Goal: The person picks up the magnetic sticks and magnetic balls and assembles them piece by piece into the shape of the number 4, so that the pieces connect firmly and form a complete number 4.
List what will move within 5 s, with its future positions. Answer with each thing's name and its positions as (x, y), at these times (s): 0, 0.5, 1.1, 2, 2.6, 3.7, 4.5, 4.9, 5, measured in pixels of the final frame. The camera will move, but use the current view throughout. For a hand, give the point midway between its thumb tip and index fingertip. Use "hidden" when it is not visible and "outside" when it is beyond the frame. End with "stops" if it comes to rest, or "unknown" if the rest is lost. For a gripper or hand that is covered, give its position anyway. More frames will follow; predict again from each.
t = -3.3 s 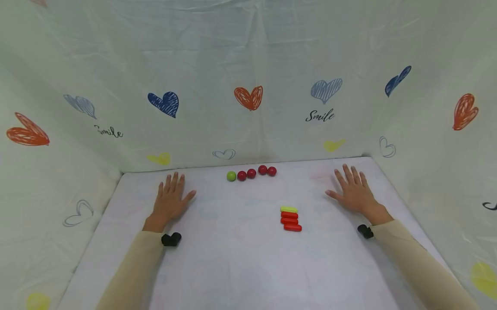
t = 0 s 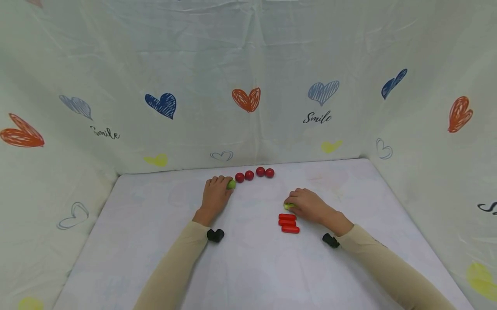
green magnetic ball: (231, 184) (233, 192) (239, 204) (244, 210) (240, 211) (239, 211) stops
yellow-green magnetic stick: (288, 207) (282, 203) (267, 204) (255, 208) (254, 209) (252, 208) stops
red magnetic ball: (269, 173) (269, 173) (269, 173) (269, 173) (269, 173) (270, 173) (272, 175) (269, 186) (268, 190)
left hand: (228, 185) (231, 194) (238, 206) (244, 213) (239, 214) (238, 213) stops
right hand: (287, 210) (278, 207) (262, 207) (252, 210) (260, 193) (268, 175) (268, 178) (266, 188) (265, 192)

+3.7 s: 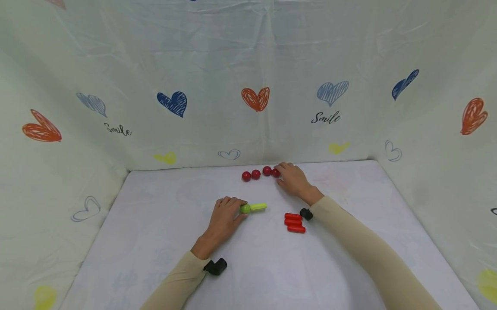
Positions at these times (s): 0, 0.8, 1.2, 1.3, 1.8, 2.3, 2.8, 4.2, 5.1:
yellow-green magnetic stick: (259, 207) (257, 206) (257, 204) (257, 204) (256, 205) (256, 207) (250, 211) (238, 215) (239, 214)
red magnetic ball: (276, 172) (278, 175) (276, 186) (274, 189) (271, 200) (268, 204) (263, 213) (237, 229) (239, 228)
left hand: (244, 211) (243, 211) (243, 209) (243, 209) (242, 210) (241, 211) (237, 211) (235, 205) (237, 231)
right hand: (274, 175) (275, 177) (273, 187) (271, 191) (267, 203) (264, 207) (258, 216) (239, 233) (282, 213)

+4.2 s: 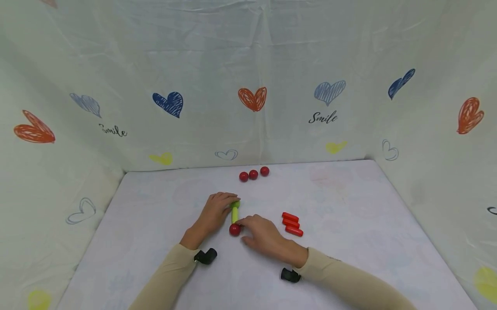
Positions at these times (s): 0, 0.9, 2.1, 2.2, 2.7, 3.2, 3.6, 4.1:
red magnetic stick: (290, 217) (290, 217) (278, 212) (273, 215) (256, 225) (250, 228) stops
left hand: (233, 206) (235, 232) stops
right hand: (236, 234) (280, 213) (274, 216) (270, 218) (252, 227) (245, 231) (244, 231) (255, 215)

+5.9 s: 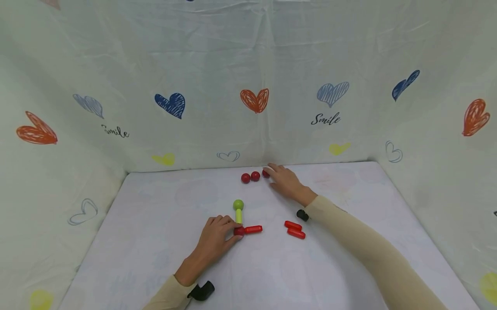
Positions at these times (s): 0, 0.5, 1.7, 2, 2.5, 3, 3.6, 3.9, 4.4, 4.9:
red magnetic ball: (266, 173) (267, 175) (267, 213) (267, 221) (267, 224) stops
right hand: (266, 178) (265, 177) (264, 217) (264, 226) (264, 229) (266, 229) (286, 222) (291, 225) (287, 225) (286, 224)

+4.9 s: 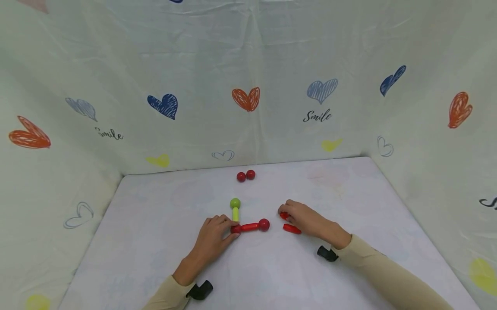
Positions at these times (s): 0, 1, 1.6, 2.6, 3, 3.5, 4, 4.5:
red magnetic stick: (285, 215) (270, 209) (264, 209) stops
left hand: (235, 233) (235, 233) (235, 233) (236, 233) (235, 233) (235, 229) (253, 225) (262, 228)
right hand: (281, 221) (267, 207) (262, 207) (260, 209) (262, 208) (263, 199) (258, 185) (252, 174)

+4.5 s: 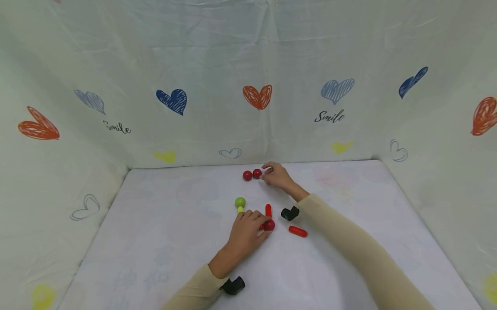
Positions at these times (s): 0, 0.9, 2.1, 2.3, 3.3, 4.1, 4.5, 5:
red magnetic ball: (257, 173) (258, 176) (269, 199) stops
red magnetic stick: (298, 231) (298, 231) (298, 231) (298, 231) (298, 231) (293, 231) (284, 241) (277, 243)
right hand: (259, 173) (254, 174) (265, 199) (263, 199) (283, 217) (286, 234) (277, 238) (272, 240)

